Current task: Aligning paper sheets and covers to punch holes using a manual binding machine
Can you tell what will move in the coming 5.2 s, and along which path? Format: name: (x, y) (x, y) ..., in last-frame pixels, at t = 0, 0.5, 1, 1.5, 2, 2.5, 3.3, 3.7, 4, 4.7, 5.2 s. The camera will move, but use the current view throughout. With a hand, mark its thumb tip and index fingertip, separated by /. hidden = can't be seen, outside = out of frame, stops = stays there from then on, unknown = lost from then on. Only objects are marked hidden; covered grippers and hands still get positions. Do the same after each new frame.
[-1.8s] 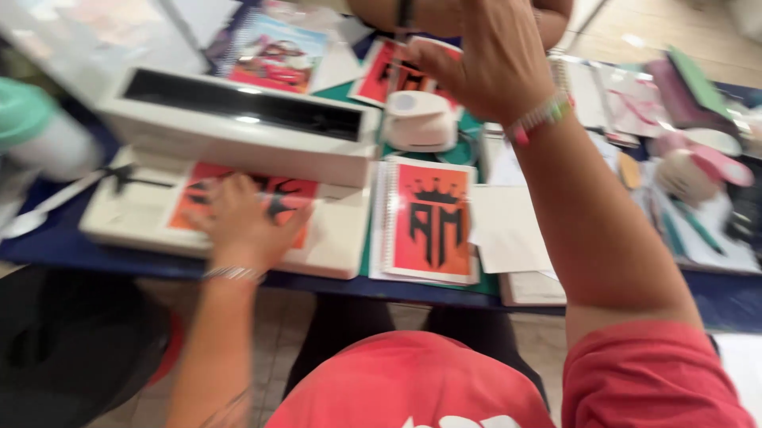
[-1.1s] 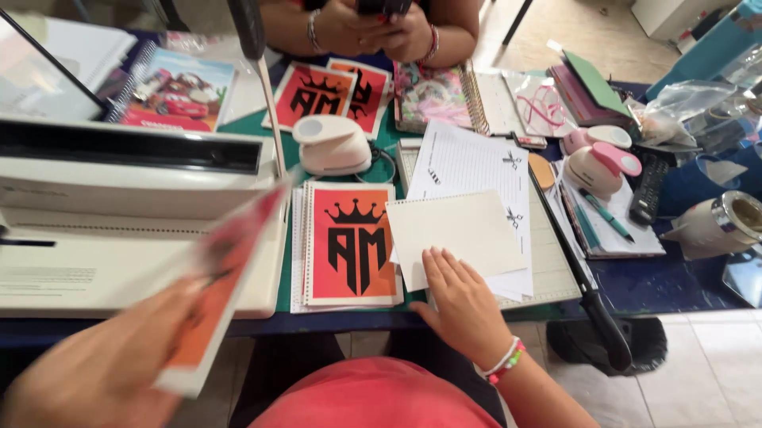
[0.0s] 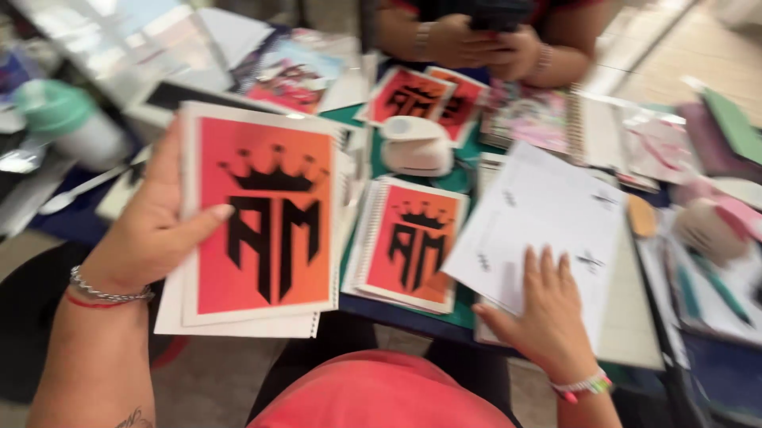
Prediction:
red-orange AM crown cover: (260, 216) (220, 224) (287, 276) (277, 262) (277, 264) (186, 218) (192, 231) (507, 252) (548, 292) (724, 278) (687, 304)
white punched card: (236, 326) (211, 261) (194, 218) (177, 208) (171, 212) (263, 231) hidden hidden hidden hidden hidden
lined sheets with scissors print: (536, 232) (542, 239) (541, 249) (540, 245) (545, 235) (542, 243) (536, 242) (632, 234) (632, 234) (594, 229) (655, 229)
left hand: (224, 207)/(191, 115) (206, 242)/(126, 238) (257, 240)/(217, 201) (273, 249)/(254, 206) (212, 299)/(248, 270) (220, 254)/(214, 236) (201, 276)/(216, 243) (481, 317)/(517, 303) (581, 324)/(604, 290) (566, 291)/(590, 226) (675, 313)/(725, 249)
right hand: (478, 309)/(530, 246) (497, 299)/(491, 258) (527, 332)/(509, 293) (528, 329)/(513, 291) (527, 344)/(519, 290) (523, 336)/(511, 296) (488, 350)/(506, 293) (645, 303)/(574, 258) (586, 295)/(568, 274) (752, 286)/outside (740, 258)/(760, 222)

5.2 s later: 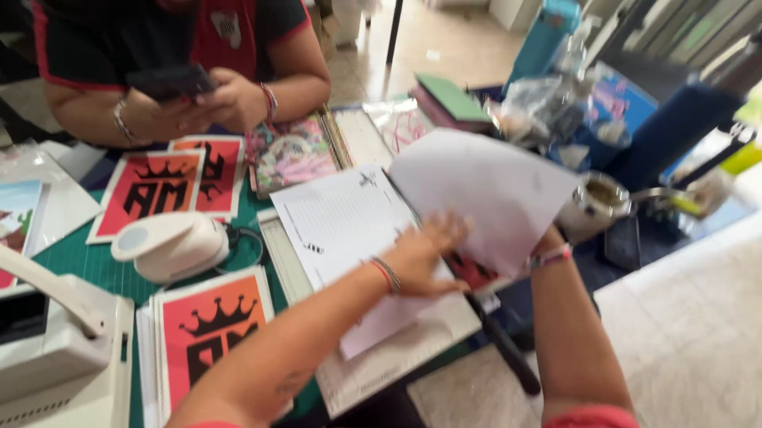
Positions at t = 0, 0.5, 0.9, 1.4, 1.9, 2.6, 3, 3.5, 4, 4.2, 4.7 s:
lined sheets with scissors print: (417, 232) (364, 257) (349, 251) (315, 232) (335, 282) (350, 251) (344, 281) (344, 273) (322, 267) (309, 281) (324, 331)
left hand: (463, 295)/(468, 223) (308, 262)/(293, 230) (320, 228)/(280, 204) (260, 243)/(249, 229) (249, 291)/(254, 269) (248, 304)/(244, 298) (264, 315)/(265, 298) (265, 314)/(269, 304) (299, 311)/(272, 347) (265, 314)/(273, 296) (268, 319)/(279, 329)
right hand: (483, 221)/(481, 185) (349, 298)/(340, 250) (342, 311)/(323, 252) (384, 235)/(383, 200) (410, 257)/(376, 234) (433, 257)/(442, 236) (414, 276)/(426, 245) (409, 279)/(422, 248) (384, 325)/(393, 288) (466, 312)/(420, 301) (420, 308)/(479, 253)

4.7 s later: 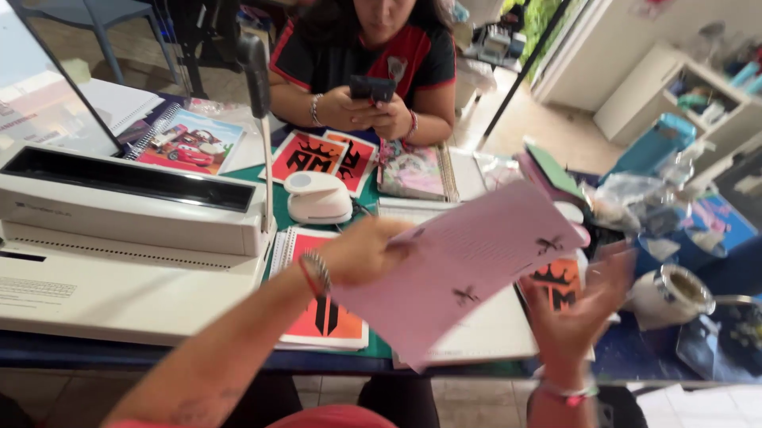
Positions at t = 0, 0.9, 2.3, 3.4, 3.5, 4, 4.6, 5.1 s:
lined sheets with scissors print: (452, 267) (473, 275) (493, 223) (405, 216) (402, 218) (371, 239) (351, 245) (359, 247)
small punched lined page: hidden hidden hidden hidden hidden hidden (271, 284) (284, 330)
left hand: (415, 248)/(414, 260) (395, 263)/(403, 248) (320, 353)/(287, 295) (269, 351)/(261, 332) (269, 345)/(262, 333) (267, 335)/(269, 334) (272, 336)/(265, 335) (291, 307)/(284, 306)
right hand: (522, 282)/(582, 255) (533, 299)/(539, 286) (491, 294)/(484, 294) (361, 304)/(356, 290) (359, 305)/(356, 290) (357, 301)/(359, 296) (356, 295)/(358, 287) (359, 290)/(361, 285)

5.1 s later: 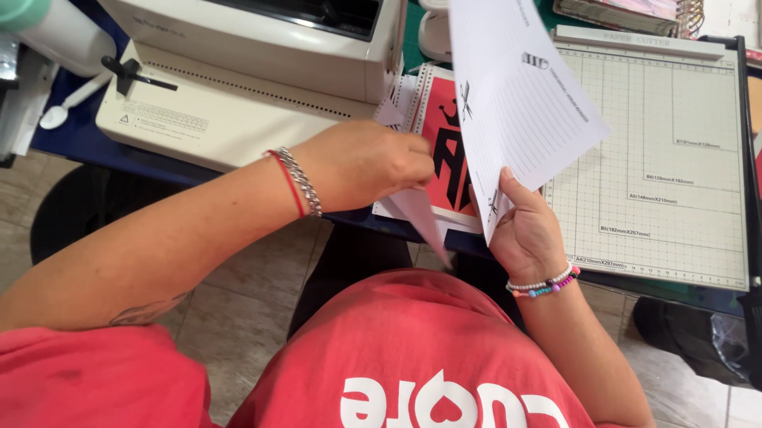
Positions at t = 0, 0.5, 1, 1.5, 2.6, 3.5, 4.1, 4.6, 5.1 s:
lined sheets with scissors print: (514, 107) (579, 88) (521, 175) (560, 238) (712, 167) (711, 154) (714, 154) (696, 147) (562, 53)
small punched lined page: (411, 208) (333, 211) (254, 190) (501, 109) (544, 124) (536, 115) (538, 108) (544, 85) hidden
left hand: (421, 183)/(413, 180) (296, 212)/(289, 192) (174, 241)/(192, 209) (415, 207)/(437, 181) (573, 159)/(583, 136) (586, 152)/(587, 111) (596, 152)/(598, 109) (563, 152)/(557, 115) (497, 113)/(474, 87)
right hand: (503, 167)/(504, 160) (501, 189)/(498, 167) (579, 236)/(581, 263) (615, 288)/(610, 277) outside (759, 222)/outside outside outside (730, 293)/(756, 254)

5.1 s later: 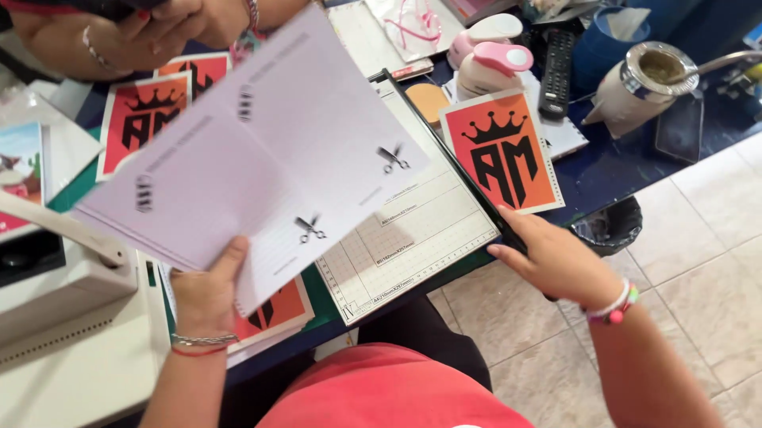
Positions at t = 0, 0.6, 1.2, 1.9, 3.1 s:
lined sheets with scissors print: (262, 160) (319, 210) (386, 175) (471, 199) (535, 212)
paper cutter blade arm with black handle: (506, 232) (499, 228) (538, 39) (534, 64) (534, 64)
left hand: (244, 234)/(214, 224) (283, 255)/(271, 243) (341, 212)/(326, 202) (423, 230)/(402, 224) (489, 163)/(493, 159)
right hand: (493, 248)/(493, 206) (521, 261)/(500, 214) (538, 132)/(639, 8) (476, 251)/(463, 237) (516, 283)/(517, 255)

